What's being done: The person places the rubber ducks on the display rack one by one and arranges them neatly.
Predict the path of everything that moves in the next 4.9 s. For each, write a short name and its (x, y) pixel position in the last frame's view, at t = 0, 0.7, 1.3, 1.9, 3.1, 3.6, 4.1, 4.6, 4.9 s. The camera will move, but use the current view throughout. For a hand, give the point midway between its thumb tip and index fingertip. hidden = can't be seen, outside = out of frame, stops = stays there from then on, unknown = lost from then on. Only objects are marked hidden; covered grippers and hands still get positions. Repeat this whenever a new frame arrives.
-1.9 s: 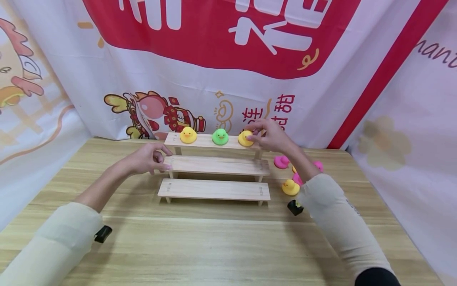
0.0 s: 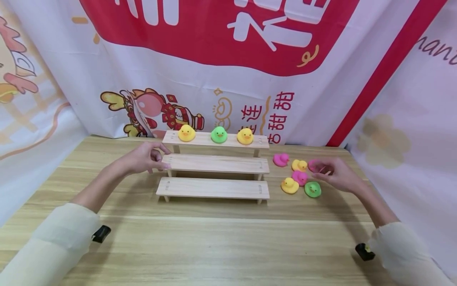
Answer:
green rubber duck: (313, 189) (313, 190) (312, 190) (313, 185) (297, 172) (289, 168) (282, 167) (274, 165) (267, 164)
right hand: (307, 172) (307, 188) (307, 188) (308, 185) (294, 173) (287, 169) (278, 166) (271, 165) (264, 163)

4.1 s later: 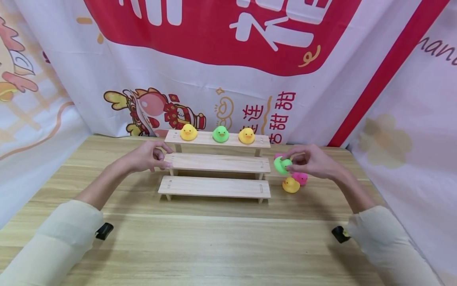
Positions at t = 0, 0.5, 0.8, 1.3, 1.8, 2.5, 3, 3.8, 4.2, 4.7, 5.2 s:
green rubber duck: (283, 166) (275, 164) (268, 164) (254, 162) (243, 161) (229, 161) (225, 162) (203, 161) (196, 158) (191, 158) (187, 158)
right hand: (280, 165) (272, 164) (265, 163) (251, 161) (239, 161) (225, 160) (220, 161) (198, 160) (190, 156) (186, 156) (182, 155)

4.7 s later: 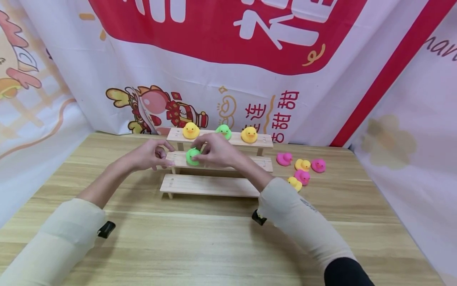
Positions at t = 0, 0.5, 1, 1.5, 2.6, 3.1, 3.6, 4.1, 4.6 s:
right hand: (188, 155) (184, 154) (181, 153) (181, 153) (210, 158) (235, 163) (266, 159) (280, 155) (281, 153)

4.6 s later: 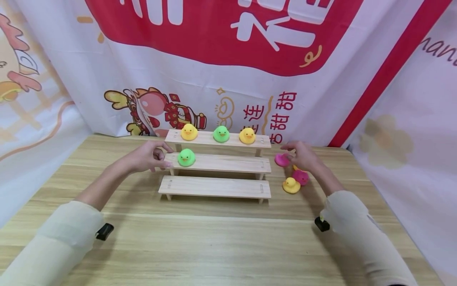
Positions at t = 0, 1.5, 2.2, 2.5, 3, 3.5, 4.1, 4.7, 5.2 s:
pink rubber duck: (282, 160) (280, 161) (282, 159) (282, 159) (279, 160) (275, 161) (268, 162) (256, 164) (242, 163)
right hand: (279, 153) (278, 158) (280, 157) (280, 157) (277, 157) (274, 159) (266, 161) (253, 163) (239, 161)

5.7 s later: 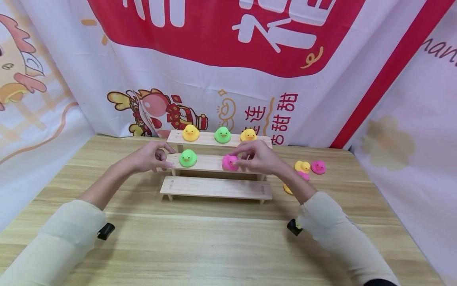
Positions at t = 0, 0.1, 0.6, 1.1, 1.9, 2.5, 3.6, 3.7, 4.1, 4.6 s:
right hand: (228, 160) (227, 160) (219, 159) (217, 160) (217, 159) (228, 158) (258, 162) (260, 162) (274, 161) (292, 165)

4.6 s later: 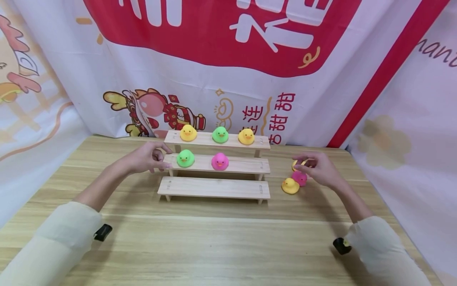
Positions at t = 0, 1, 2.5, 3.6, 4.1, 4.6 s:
pink rubber duck: (316, 167) (315, 167) (316, 166) (305, 157) (299, 159) (294, 160)
right hand: (290, 164) (312, 162) (311, 163) (300, 155) (295, 157) (290, 158)

